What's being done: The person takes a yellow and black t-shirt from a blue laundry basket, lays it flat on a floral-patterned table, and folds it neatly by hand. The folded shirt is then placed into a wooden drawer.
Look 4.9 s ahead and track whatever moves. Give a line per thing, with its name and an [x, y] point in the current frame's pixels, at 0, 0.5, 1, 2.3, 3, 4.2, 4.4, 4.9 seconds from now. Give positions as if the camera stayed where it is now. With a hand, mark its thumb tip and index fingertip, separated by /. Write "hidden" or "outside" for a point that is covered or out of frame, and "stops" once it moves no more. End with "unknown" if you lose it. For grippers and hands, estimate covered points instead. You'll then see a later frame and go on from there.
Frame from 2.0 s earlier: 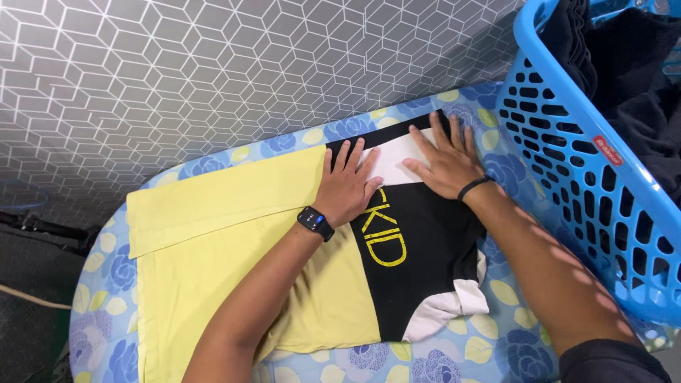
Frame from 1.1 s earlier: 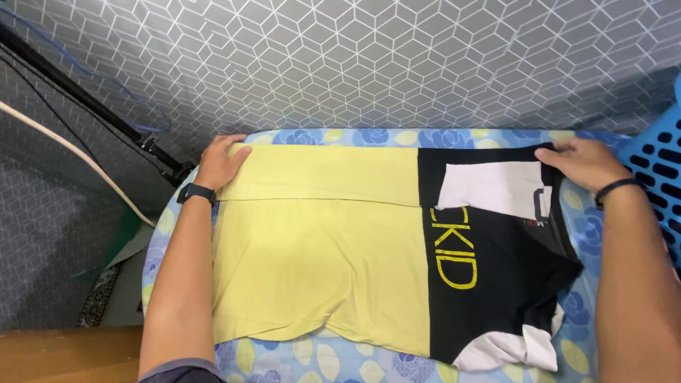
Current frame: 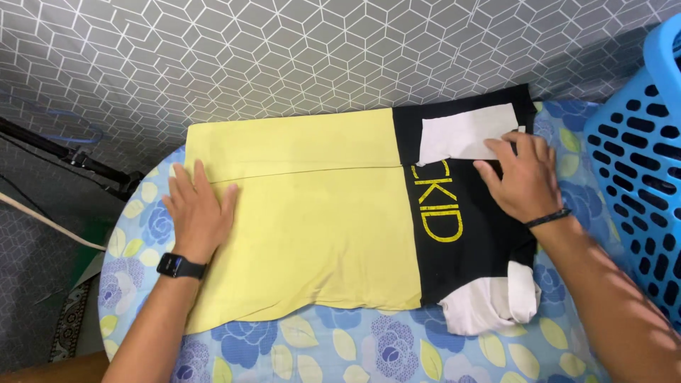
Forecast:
yellow and black t-shirt: [362, 213] [354, 215] [357, 224] [365, 184] [355, 171] [348, 168] stops
left hand: [230, 186]/[197, 161] [201, 235]/[178, 250] [208, 272]/[185, 262] [212, 202]/[212, 205] [229, 166]/[219, 173] [312, 184]/[306, 179] [335, 201]/[333, 171] [336, 207]/[337, 172]
right hand: [482, 163]/[491, 143] [519, 218]/[559, 215] [529, 260]/[549, 264] [497, 211]/[491, 208] [516, 114]/[511, 120] [510, 182]/[533, 181] [531, 186]/[534, 190] [531, 182]/[542, 179]

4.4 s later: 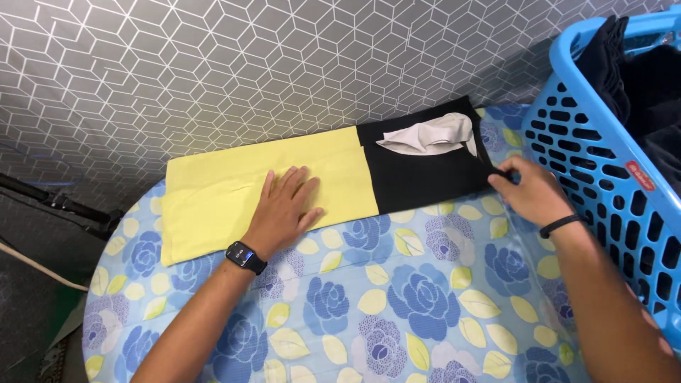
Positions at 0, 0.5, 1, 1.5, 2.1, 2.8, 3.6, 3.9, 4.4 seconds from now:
left hand: [320, 210]/[315, 183] [321, 215]/[319, 184] [323, 217]/[319, 186] [322, 218]/[319, 188] [323, 218]/[319, 188] [321, 218]/[318, 188] [418, 164]/[399, 136] [445, 157]/[433, 109] [415, 144]/[420, 134]
right hand: [491, 178]/[495, 181] [493, 175]/[502, 172] [464, 171]/[478, 165] [473, 166]/[479, 162] [478, 152]/[489, 145] [456, 154]/[460, 121] [469, 133]/[462, 121] [466, 130]/[468, 130] [470, 133]/[468, 125]

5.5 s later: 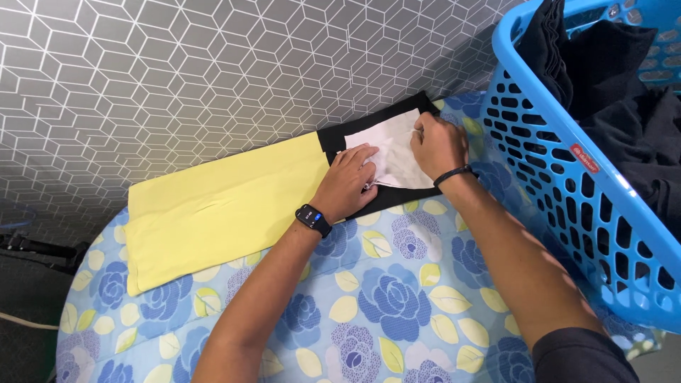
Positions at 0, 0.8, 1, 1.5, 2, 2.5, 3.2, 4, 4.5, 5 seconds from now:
yellow and black t-shirt: [294, 189] [296, 190] [296, 189] [301, 190] [307, 190] [304, 187] [292, 193] [320, 172] [375, 159] [366, 157]
left hand: [373, 187]/[365, 181] [376, 172]/[373, 159] [374, 177]/[375, 150] [365, 186]/[352, 150] [160, 234]/[132, 220] [146, 240]/[125, 247] [136, 230]/[132, 233] [176, 228]/[162, 190] [251, 205]/[250, 191] [296, 164]/[287, 177]
right hand: [415, 135]/[420, 129] [425, 124]/[427, 119] [395, 146]/[402, 136] [388, 151]/[412, 120] [350, 175]/[360, 143] [251, 201]/[249, 180] [135, 227]/[157, 224] [305, 134]/[308, 121] [413, 125]/[433, 103] [425, 118]/[435, 115]

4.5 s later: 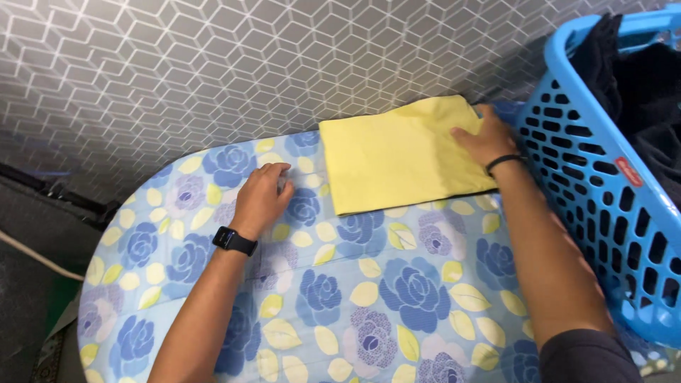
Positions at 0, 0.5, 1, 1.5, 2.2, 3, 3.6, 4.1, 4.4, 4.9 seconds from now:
yellow and black t-shirt: [406, 157] [402, 153] [350, 168] [337, 182] [346, 216] stops
left hand: [289, 183]/[289, 170] [335, 150]/[324, 161] [272, 164]/[264, 174] [270, 225]/[264, 245] [256, 195]/[255, 184] [312, 229]/[307, 208] [326, 260]/[302, 216] [300, 210]/[288, 186] [305, 217]/[295, 185] [297, 211]/[277, 179]
right hand: [453, 128]/[475, 109] [467, 122]/[476, 121] [423, 141]/[434, 134] [404, 184]/[421, 190] [378, 145]/[392, 143] [310, 201]/[313, 174] [363, 204]/[372, 172] [303, 202]/[305, 174] [322, 199]/[324, 170] [378, 169]/[393, 139]

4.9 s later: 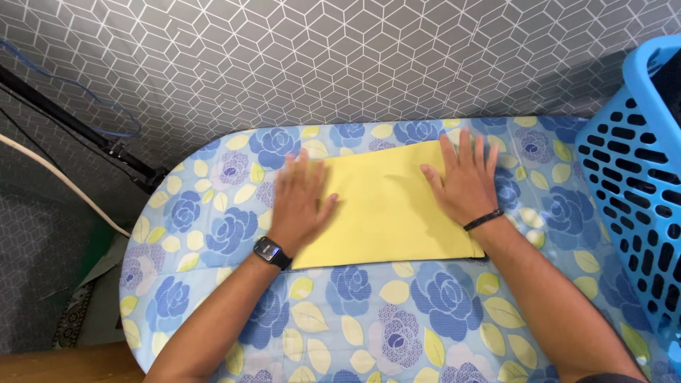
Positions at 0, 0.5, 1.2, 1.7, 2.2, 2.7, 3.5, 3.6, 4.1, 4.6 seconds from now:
yellow and black t-shirt: [383, 206] [383, 206] [384, 201] [417, 194] [423, 195] [424, 197] stops
left hand: [335, 195]/[320, 161] [302, 197]/[276, 208] [321, 173]/[329, 175] [453, 176]/[432, 182] [423, 215]/[428, 177] [416, 218]/[429, 182] [411, 241]/[426, 225] [401, 206]/[411, 190] [415, 199]/[410, 168] [394, 183]/[397, 163]
right hand: [422, 165]/[441, 136] [393, 148]/[371, 166] [410, 140]/[384, 160] [435, 137]/[410, 152] [440, 151]/[434, 134] [453, 210]/[462, 151] [453, 199]/[452, 162] [445, 180]/[452, 153] [444, 161]/[446, 146] [407, 189]/[416, 162]

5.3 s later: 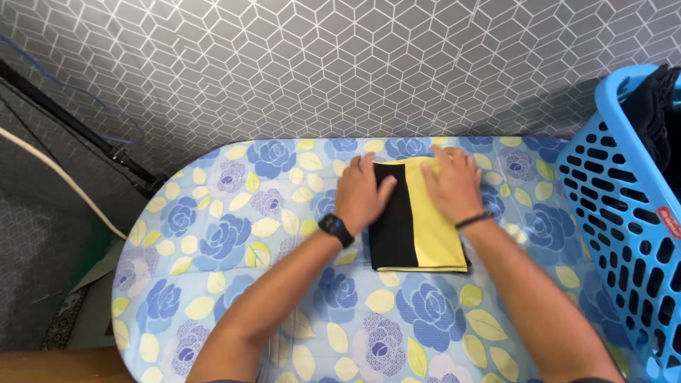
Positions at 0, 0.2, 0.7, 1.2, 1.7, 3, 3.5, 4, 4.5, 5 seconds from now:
yellow and black t-shirt: [417, 215] [414, 217] [415, 220] [416, 215] [381, 210] hidden outside outside outside outside
left hand: [394, 180]/[373, 158] [414, 232]/[399, 191] [408, 238]/[401, 198] [386, 211]/[384, 186] [353, 181]/[353, 181] unknown
right hand: [419, 169]/[431, 153] [421, 155]/[433, 158] [419, 170]/[444, 185] [421, 202]/[422, 183] [406, 181]/[398, 178] outside outside outside outside outside

